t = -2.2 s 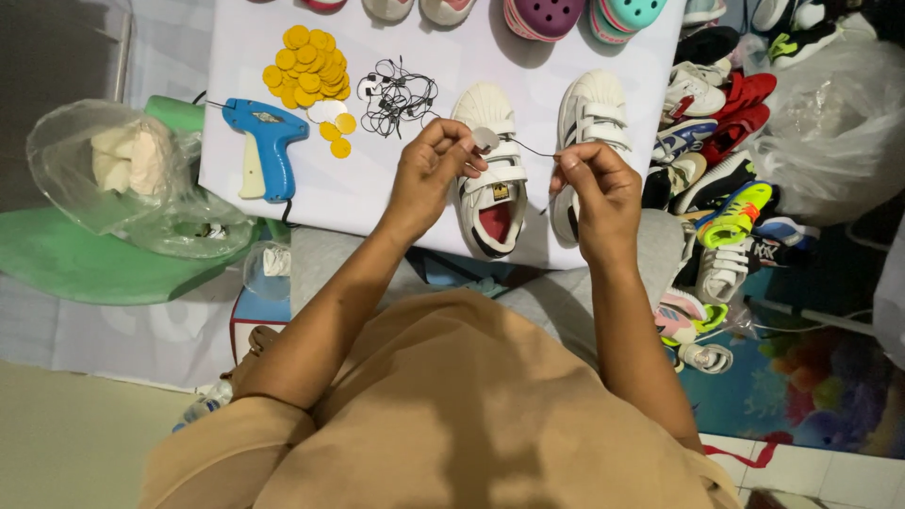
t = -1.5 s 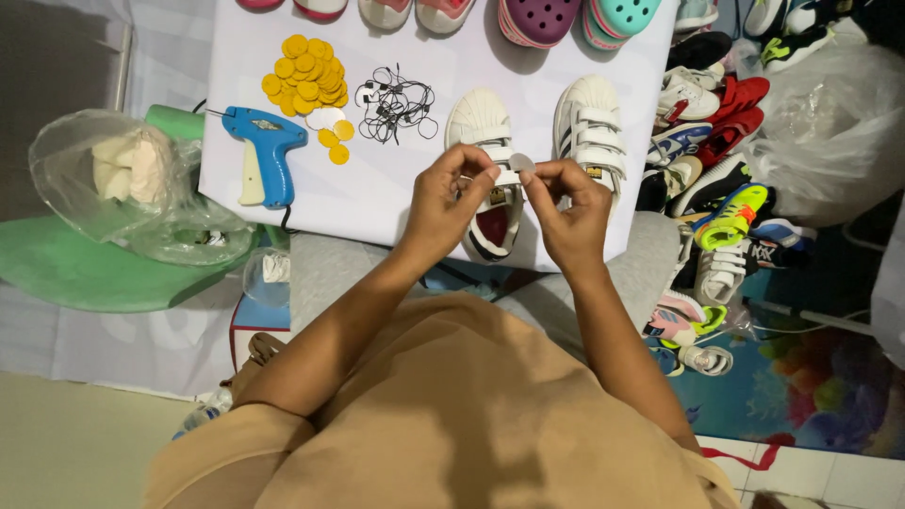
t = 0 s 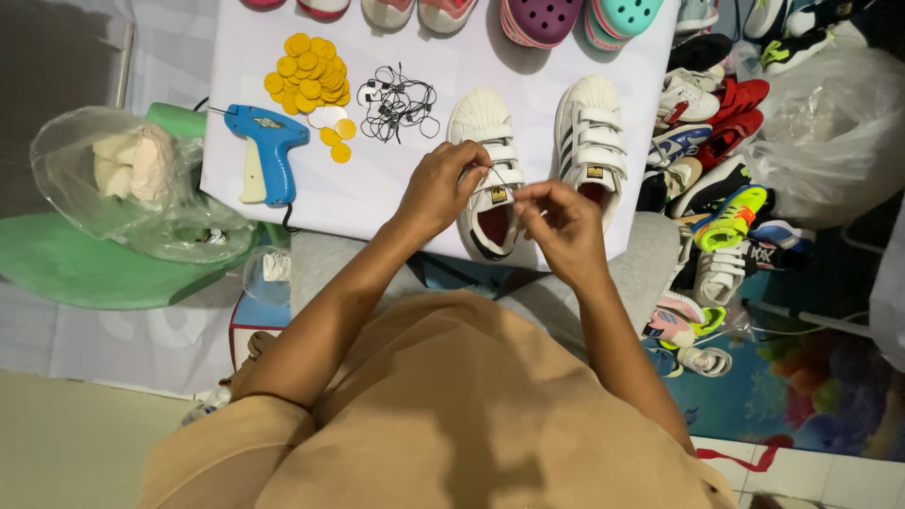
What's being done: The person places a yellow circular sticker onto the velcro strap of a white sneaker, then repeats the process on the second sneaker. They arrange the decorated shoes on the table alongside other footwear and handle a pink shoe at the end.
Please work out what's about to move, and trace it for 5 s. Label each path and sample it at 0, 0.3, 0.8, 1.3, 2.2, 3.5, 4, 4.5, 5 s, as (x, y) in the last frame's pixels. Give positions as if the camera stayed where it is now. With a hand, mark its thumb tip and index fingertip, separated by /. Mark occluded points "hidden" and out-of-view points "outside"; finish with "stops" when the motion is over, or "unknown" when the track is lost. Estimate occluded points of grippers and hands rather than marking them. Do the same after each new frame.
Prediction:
yellow round tag with black string: (481, 167) (496, 179) (502, 178) (493, 175) (507, 175) (503, 163) (495, 176) (490, 173) (487, 170)
left hand: (482, 173)/(485, 168) (489, 174)/(493, 173) (489, 173)/(489, 169) (480, 178)/(482, 177) (501, 190)/(507, 157) (504, 166)/(508, 156) (489, 184)/(496, 174) (479, 183)/(488, 168) (480, 176)/(484, 163)
right hand: (517, 209)/(516, 197) (521, 229)/(517, 219) (525, 191)/(519, 180) (499, 195)/(496, 174) (526, 177)/(517, 168) (513, 173)/(516, 169) (516, 179)/(511, 163) (506, 204)/(499, 196) (520, 186)/(517, 181)

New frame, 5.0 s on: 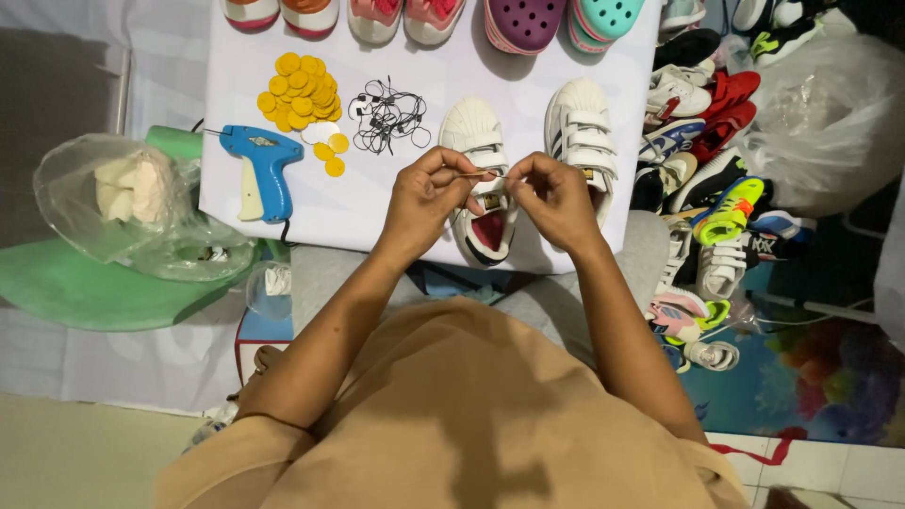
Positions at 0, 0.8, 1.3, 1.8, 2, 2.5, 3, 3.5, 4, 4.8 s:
yellow round tag with black string: (478, 175) (473, 174) (475, 178) (480, 189) (478, 193) (469, 186) (475, 191) (479, 190) (488, 203) (479, 197)
left hand: (471, 182)/(474, 169) (474, 177)/(473, 169) (473, 184)/(475, 176) (480, 192)/(479, 187) (478, 191)/(477, 186) (461, 193)/(462, 185) (471, 207)/(476, 177) (471, 194)/(474, 181) (481, 209)/(486, 178) (489, 202)/(481, 180)
right hand: (512, 189)/(508, 185) (486, 201)/(489, 188) (502, 164)/(503, 161) (508, 149)/(506, 147) (500, 171)/(498, 167) (498, 176)/(499, 178) (504, 184)/(500, 165) (508, 194)/(507, 181) (500, 221)/(497, 200) (487, 197)/(493, 190)

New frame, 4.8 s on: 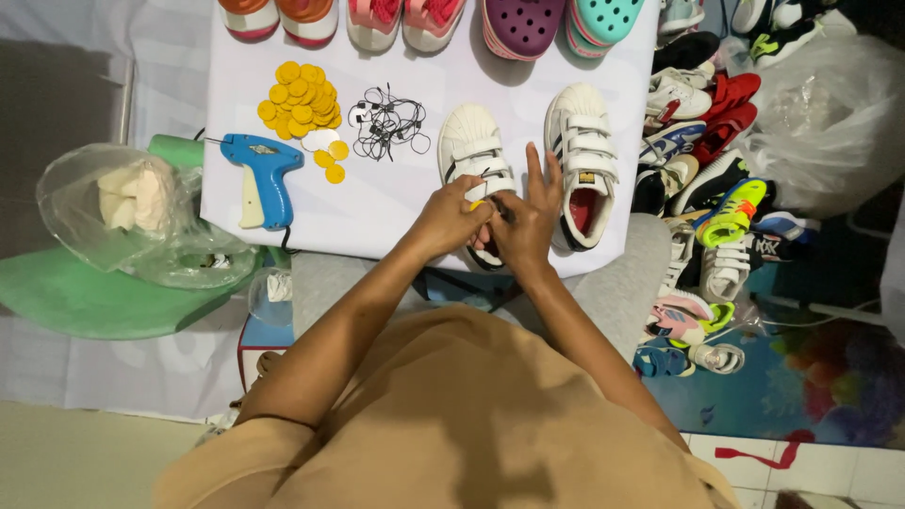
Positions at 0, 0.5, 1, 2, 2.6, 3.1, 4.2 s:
left hand: (487, 209)/(480, 187) (482, 217)/(477, 183) (465, 201)/(468, 189) (509, 296)/(516, 250) (508, 279)/(506, 243) (507, 277)/(504, 248) (480, 247)/(474, 194)
right hand: (487, 203)/(492, 197) (489, 199)/(493, 198) (498, 230)/(502, 230) (498, 252)/(496, 237) (571, 211)/(601, 162) (844, 257)/(743, 122) (491, 223)/(506, 182)

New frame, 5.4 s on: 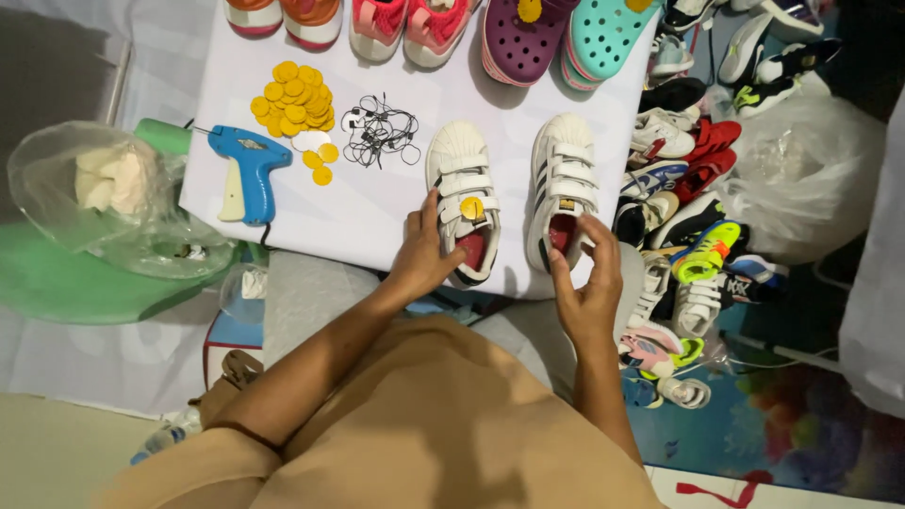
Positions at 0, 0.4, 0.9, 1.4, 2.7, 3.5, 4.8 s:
white velcro sneaker: (464, 201) (468, 190) (492, 206) (549, 218) (488, 181) stops
white velcro sneaker: (563, 194) (563, 194) (579, 211) (641, 243) (554, 205) stops
yellow round tag with black string: (471, 208) (450, 171) (499, 203) (563, 228) (492, 193) stops
yellow round tag with black string: (351, 120) (351, 120) (351, 120) (351, 120) (351, 120) (351, 120) (362, 155)
left hand: (464, 252)/(433, 191) (450, 213)/(439, 175) (471, 235)/(464, 189) (525, 250)/(518, 201) (451, 243)/(436, 201) (357, 221)/(359, 206) (340, 138)/(348, 138)
right hand: (550, 251)/(579, 220) (560, 274)/(585, 240) (572, 278)/(582, 270) (621, 315)/(636, 307) (519, 297)/(563, 250) (497, 154)/(416, 105) (479, 230)/(442, 216)

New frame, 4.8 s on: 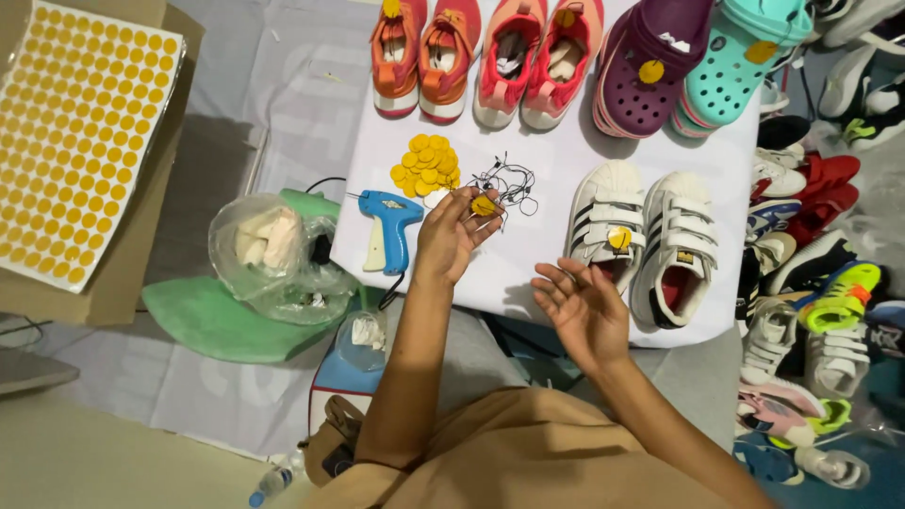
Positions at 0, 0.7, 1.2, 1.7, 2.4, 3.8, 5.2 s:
yellow round tag with black string: (484, 205) (474, 203) (548, 239) (698, 280) (757, 305) (689, 311) (661, 287)
left hand: (465, 192)/(471, 192) (456, 191)/(466, 193) (546, 220)/(553, 220) (665, 242)/(671, 242) (662, 288)/(670, 260) (681, 304)/(698, 296) (644, 297)/(665, 279)
right hand: (603, 270)/(563, 258) (546, 201)/(522, 194) (535, 245)/(542, 226) (696, 286)/(688, 280) (765, 303)/(748, 297) (765, 296)/(761, 276) (723, 319)/(722, 311)

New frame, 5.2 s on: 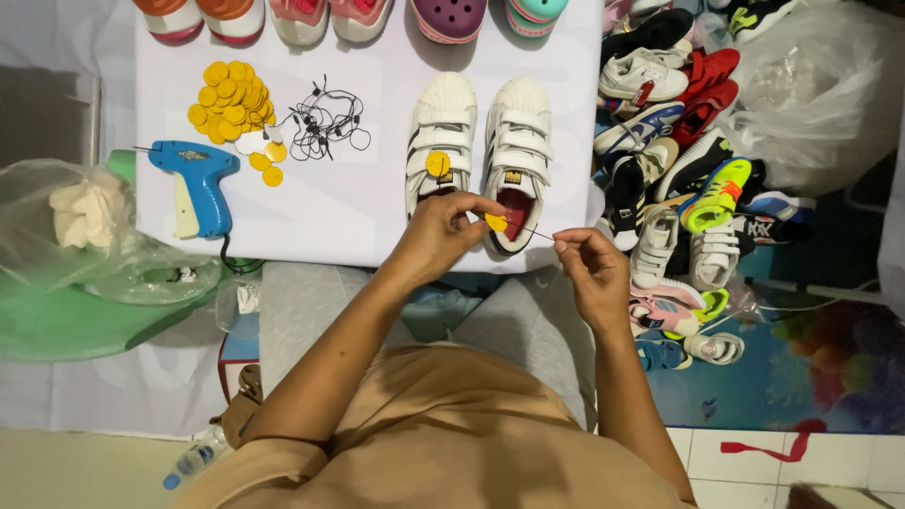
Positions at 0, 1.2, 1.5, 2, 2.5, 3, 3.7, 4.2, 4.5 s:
yellow round tag with black string: (496, 221) (503, 165) (519, 161) (513, 162) (507, 163) hidden hidden hidden hidden
left hand: (480, 233)/(497, 212) (511, 171)/(521, 156) (523, 156)/(536, 140) (520, 166)/(528, 160) (501, 165)/(525, 154) (516, 223)/(521, 191) (517, 232)/(514, 200) (517, 229)/(510, 196) (513, 227)/(506, 197)
right hand: (557, 246)/(556, 238) (564, 195)/(557, 177) (534, 209)/(536, 188) (514, 227)/(513, 200) (547, 210)/(542, 195) (547, 152)/(544, 147) (527, 187)/(526, 185) (516, 202)/(522, 188) (517, 204)/(532, 199)

